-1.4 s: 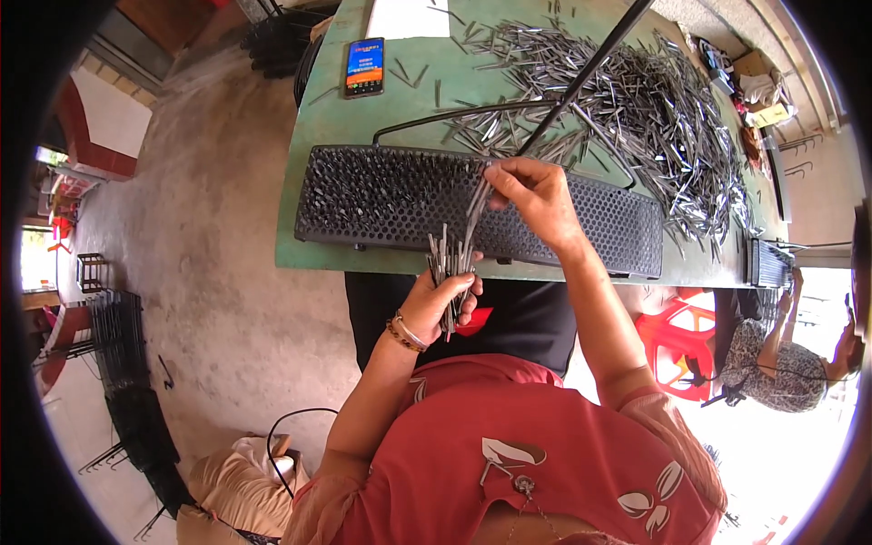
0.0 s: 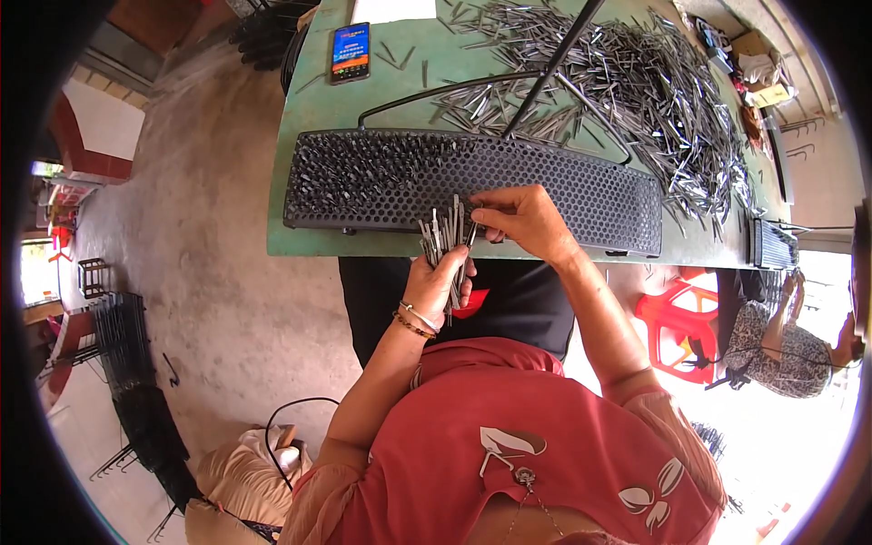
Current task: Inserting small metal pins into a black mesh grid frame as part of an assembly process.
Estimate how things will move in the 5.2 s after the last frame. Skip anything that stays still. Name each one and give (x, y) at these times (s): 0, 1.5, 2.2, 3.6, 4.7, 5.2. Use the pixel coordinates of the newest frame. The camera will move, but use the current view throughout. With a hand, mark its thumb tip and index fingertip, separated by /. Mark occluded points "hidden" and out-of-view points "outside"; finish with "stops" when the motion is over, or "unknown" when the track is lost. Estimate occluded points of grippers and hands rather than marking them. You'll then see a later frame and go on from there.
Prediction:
small pinch of metal pins: hidden hidden hidden hidden (471, 224) (484, 174)
left hand: (462, 248)/(466, 256) (461, 250)/(467, 254) (464, 251)/(473, 251) (454, 245)/(465, 244) (468, 250)/(480, 245) (460, 245)/(472, 242)
right hand: (479, 214)/(474, 202) (493, 262)/(477, 240) (503, 139)/(505, 124) (498, 214)/(491, 196) (471, 200)/(475, 203) (486, 149)/(486, 155)

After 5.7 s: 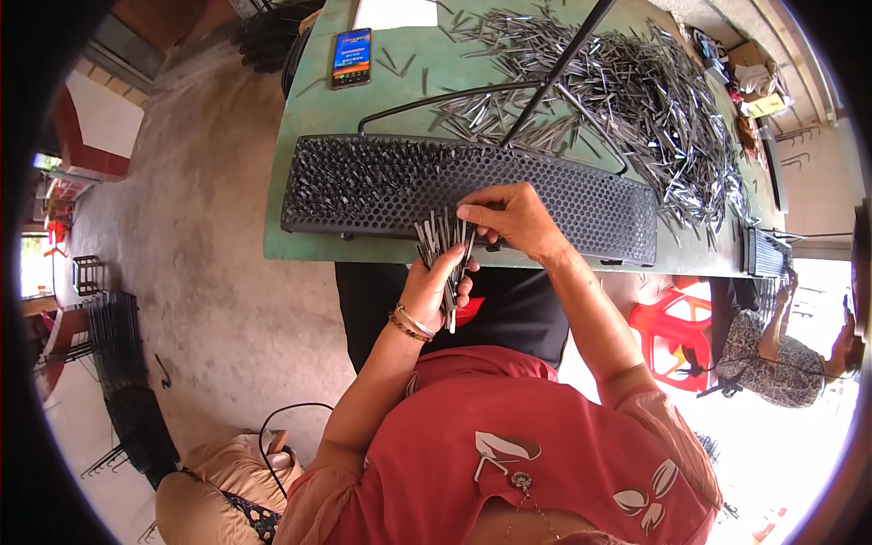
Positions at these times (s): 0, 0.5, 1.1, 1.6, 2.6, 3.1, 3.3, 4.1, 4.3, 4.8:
bundle of metal pins: (446, 256) (449, 255) (447, 253) (444, 250) (437, 243) (442, 236) (451, 243) (459, 255) stops
right hand: (464, 210)/(464, 210) (474, 142)/(479, 126) (462, 152)/(467, 142) (467, 155)/(472, 139) (480, 170)/(484, 146) (484, 309)/(465, 299) (492, 307)/(483, 293) (505, 147)/(509, 140) stops

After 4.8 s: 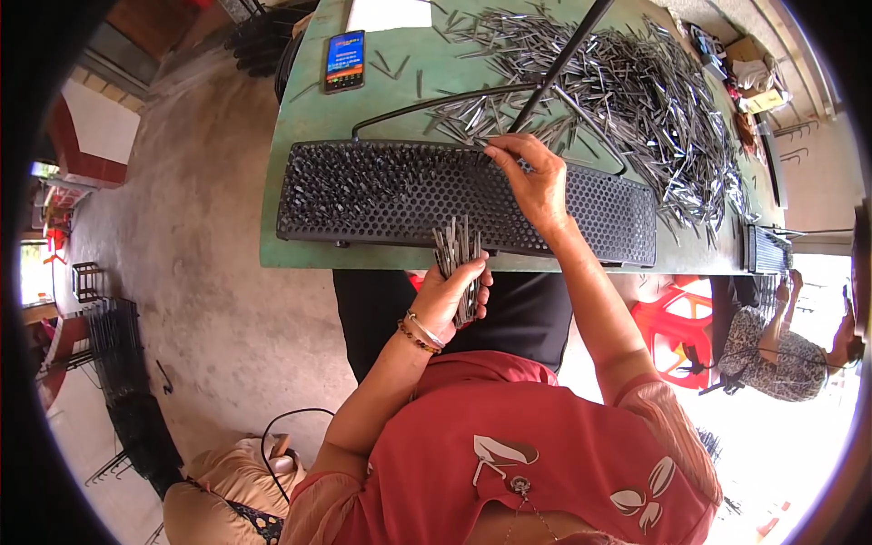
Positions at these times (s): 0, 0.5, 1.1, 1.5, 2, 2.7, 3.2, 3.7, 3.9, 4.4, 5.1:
bundle of metal pins: (461, 266) (455, 266) (456, 268) (445, 264) stops
left hand: (479, 260)/(486, 261) (474, 262)/(481, 261) (475, 267)/(481, 257) (463, 258)/(469, 256) stops
right hand: (495, 153)/(496, 142) (491, 160)/(490, 149) (490, 165)/(491, 154) (472, 226)/(472, 223) (465, 156)/(465, 145) (467, 157)/(468, 145) (459, 164)/(458, 150) (461, 169)/(463, 154) (457, 216)/(460, 218) (481, 159)/(483, 145) (451, 220)/(457, 220)

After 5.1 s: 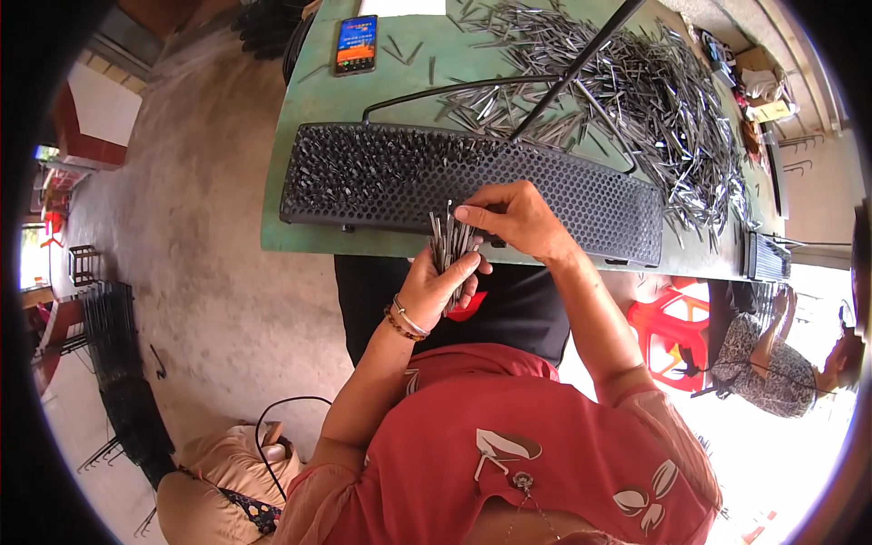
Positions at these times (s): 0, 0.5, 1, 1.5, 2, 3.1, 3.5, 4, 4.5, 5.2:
bundle of metal pins: (451, 253) (447, 253) (444, 255) (447, 258) (444, 258) (431, 247) (436, 248) stops
left hand: (470, 254)/(477, 246) (465, 250)/(474, 245) (463, 254)/(473, 251) (464, 254)/(476, 248) (457, 247)/(470, 249) (443, 237)/(456, 237) (454, 243)/(460, 248) (452, 243)/(455, 248) (455, 243)/(460, 252) (457, 246)/(465, 245)
right hand: (461, 209)/(466, 209) (465, 150)/(466, 140) (479, 165)/(479, 150) (471, 206)/(467, 212) (484, 150)/(483, 141) (476, 158)/(473, 148) (468, 217)/(461, 208) (462, 226)/(456, 211) (474, 157)/(475, 139) (465, 164)/(468, 154)

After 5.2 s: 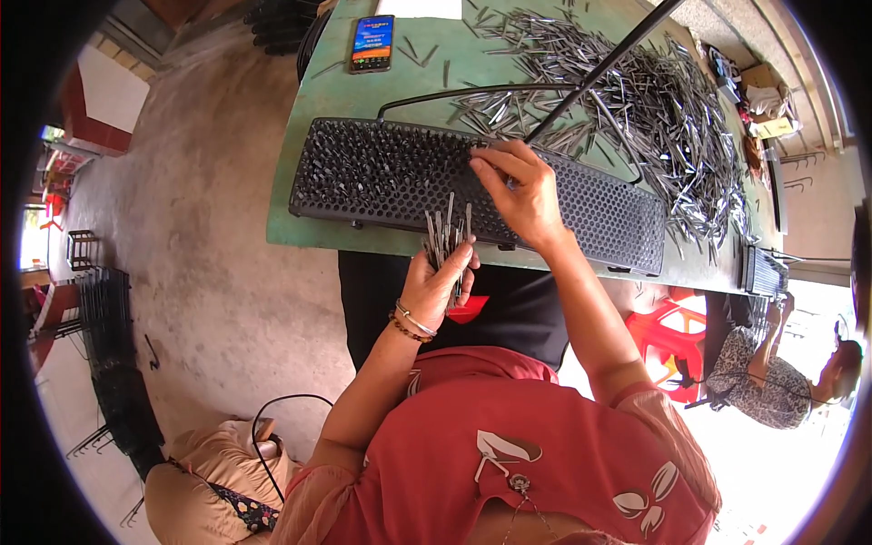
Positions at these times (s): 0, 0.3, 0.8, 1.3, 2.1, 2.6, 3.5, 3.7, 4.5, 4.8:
bundle of metal pins: (448, 247) (451, 248) (448, 258) (448, 260) (447, 260) (449, 261) (465, 262) (459, 262) (447, 257) (445, 256)
left hand: (466, 247)/(474, 247) (469, 248)/(476, 246) (469, 253)/(478, 250) (472, 259)/(479, 253) (471, 261)/(477, 253) (472, 262)/(478, 254) (482, 284)/(492, 268) (480, 275)/(489, 259) (467, 259)/(476, 254) (466, 257)/(475, 251)
right hand: (478, 166)/(481, 156) (465, 202)/(466, 207) (472, 156)/(475, 149) (469, 158)/(472, 148) (464, 173)/(466, 159) (467, 169)/(463, 155) (461, 205)/(458, 215) (474, 167)/(472, 165) (449, 167)/(448, 157) (441, 178)/(436, 163)

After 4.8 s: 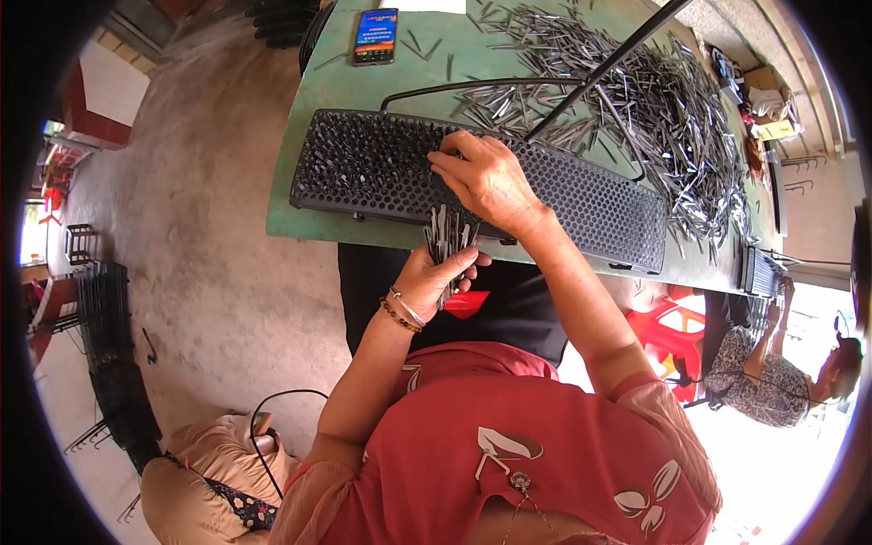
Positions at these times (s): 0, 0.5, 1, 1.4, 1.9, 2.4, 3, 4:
bundle of metal pins: (448, 249) (445, 242) (452, 247) (450, 250) (454, 250) (449, 246) (466, 246) (466, 251)
small pinch of metal pins: hidden (460, 227) (470, 177) (453, 165) hidden hidden hidden hidden
right hand: (446, 171)/(441, 156) (457, 205)/(461, 199) (481, 152)/(483, 151) (465, 153)/(469, 142) (456, 168)/(457, 155) (461, 163)/(465, 145) (501, 202)/(497, 203) (522, 153)/(526, 143)

